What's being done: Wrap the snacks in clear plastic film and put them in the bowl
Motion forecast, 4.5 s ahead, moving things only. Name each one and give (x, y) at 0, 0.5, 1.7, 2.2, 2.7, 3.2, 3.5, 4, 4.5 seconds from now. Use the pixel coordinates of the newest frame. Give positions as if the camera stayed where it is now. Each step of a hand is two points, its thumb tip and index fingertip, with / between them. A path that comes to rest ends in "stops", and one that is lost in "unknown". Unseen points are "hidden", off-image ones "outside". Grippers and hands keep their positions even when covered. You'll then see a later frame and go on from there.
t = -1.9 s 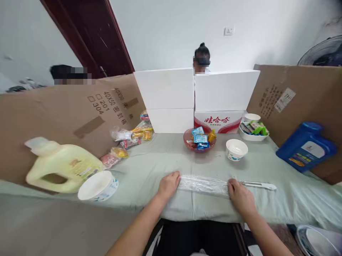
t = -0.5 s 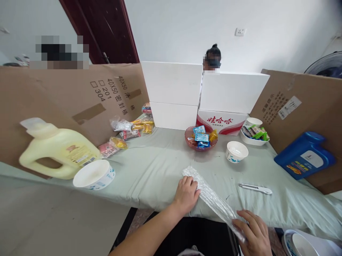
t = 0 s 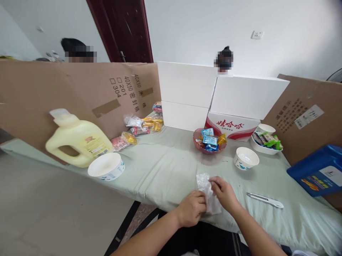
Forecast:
left hand: (202, 212)/(209, 216) (201, 212)/(208, 211) (204, 224)/(207, 202) (201, 197)/(204, 201) (200, 188)/(202, 185) (201, 191)/(204, 195) (209, 210)/(214, 204) (203, 216)/(213, 206) (194, 213)/(201, 216)
right hand: (212, 182)/(208, 183) (206, 180)/(206, 171) (211, 226)/(209, 200) (212, 202)/(208, 204) (210, 189)/(210, 187) (209, 189)/(209, 181) (210, 188)/(208, 183) (196, 213)/(196, 187) (220, 208)/(206, 199)

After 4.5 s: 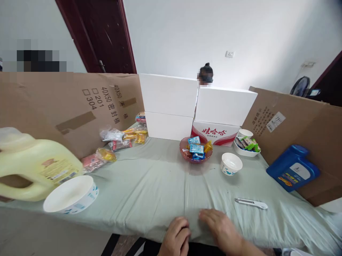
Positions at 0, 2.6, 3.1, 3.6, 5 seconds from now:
clear plastic film: hidden hidden hidden (158, 177) (129, 192)
yellow snack packet: (135, 137) (141, 139) (138, 139) (159, 175) (140, 178)
left hand: (183, 235)/(192, 237) (152, 140)/(145, 135) (144, 141)/(142, 137) (161, 177)/(169, 167) (199, 216)/(200, 190)

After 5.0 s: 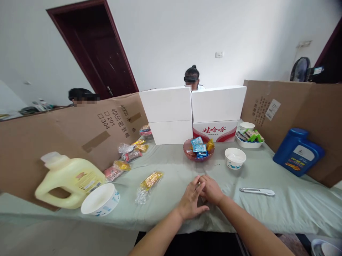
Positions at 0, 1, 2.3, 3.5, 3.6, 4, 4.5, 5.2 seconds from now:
clear plastic film: hidden (198, 191) (202, 193) (197, 197) (199, 198) (204, 197) (200, 197) (199, 198)
yellow snack packet: hidden (194, 185) (197, 191) (189, 141) stops
left hand: (208, 207)/(205, 183) (201, 197)/(198, 192) (191, 192)/(193, 190) (205, 187)/(206, 177) (197, 190)/(197, 179) (175, 230)/(182, 218) (175, 192)/(178, 192) (173, 193)/(175, 184)
right hand: (196, 188)/(196, 184) (205, 191)/(200, 190) (209, 216)/(208, 215) (205, 191)/(202, 180) (206, 193)/(204, 181) (230, 231)/(221, 215) (227, 196)/(224, 199) (220, 184)/(220, 187)

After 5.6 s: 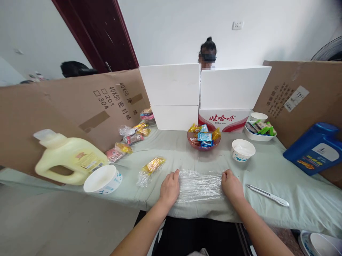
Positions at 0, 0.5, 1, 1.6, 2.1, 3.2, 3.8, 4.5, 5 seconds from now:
clear plastic film: (200, 186) (204, 188) (204, 188) (205, 188) (200, 188) (204, 189) (204, 187) (209, 192) (222, 213)
left hand: (174, 179)/(178, 171) (210, 197)/(212, 183) (210, 198)/(213, 183) (210, 199)/(212, 183) (192, 190)/(192, 174) (179, 179)/(180, 180) (179, 178)/(179, 179) (191, 192)/(190, 179) (202, 180)/(203, 174)
right hand: (224, 174)/(223, 175) (222, 175)/(223, 175) (224, 170)/(225, 168) (228, 172)/(226, 170) (207, 192)/(208, 176) (228, 186)/(228, 189) (230, 189)/(230, 181) (224, 215)/(225, 190) (249, 244)/(238, 238)

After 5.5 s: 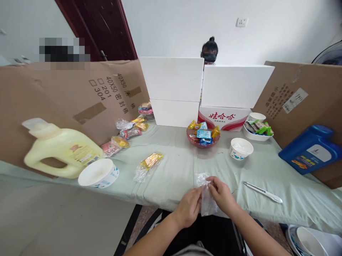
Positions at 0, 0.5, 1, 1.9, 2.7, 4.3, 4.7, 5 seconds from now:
clear plastic film: (207, 193) (204, 191) (208, 191) (206, 182) (205, 181) hidden hidden hidden
clear plastic film: (143, 171) (143, 171) (143, 171) (143, 171) (143, 171) (143, 171) (143, 171) (149, 165)
white utility knife: (262, 192) (262, 192) (262, 192) (262, 192) (262, 192) (262, 192) (258, 190) (256, 189)
left hand: (199, 201)/(207, 187) (195, 200)/(203, 199) (205, 199)/(207, 194) (197, 187)/(206, 175) (201, 188)/(204, 184) (198, 189)/(201, 189) (171, 180)/(180, 174) (147, 171)/(158, 162)
right hand: (210, 185)/(206, 182) (206, 179)/(206, 173) (212, 178)/(211, 172) (212, 190)/(207, 190) (211, 174)/(212, 170) (229, 148)/(236, 154) (241, 180)/(240, 172) (257, 202)/(253, 194)

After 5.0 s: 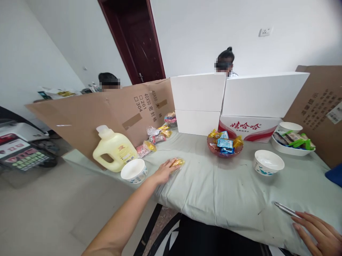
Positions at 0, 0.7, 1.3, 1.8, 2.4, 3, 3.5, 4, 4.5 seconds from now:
clear plastic film: (172, 168) (219, 189) (220, 185) (222, 183) (215, 181) (235, 193) (213, 204) (223, 207) (221, 203)
yellow snack packet: (177, 163) (212, 185) hidden hidden (215, 184) (221, 189) (218, 192) (221, 192) (215, 184)
white utility knife: (291, 213) (298, 217) (236, 194) (259, 201) (303, 214) stops
left hand: (170, 174)/(180, 166) (212, 186)/(214, 182) (216, 193)/(221, 190) (216, 191)/(220, 191) (213, 193)/(216, 189) (207, 183)/(210, 183) (213, 234)/(220, 238) (213, 202)/(220, 195) (213, 189)/(213, 177)
right hand: (295, 231)/(289, 220) (288, 219)/(284, 208) (237, 199)/(229, 192) (231, 190)/(224, 185) (225, 187)/(228, 173) (268, 193)/(264, 190) (232, 214)/(224, 192) (235, 225)/(234, 225) (228, 206)/(228, 206)

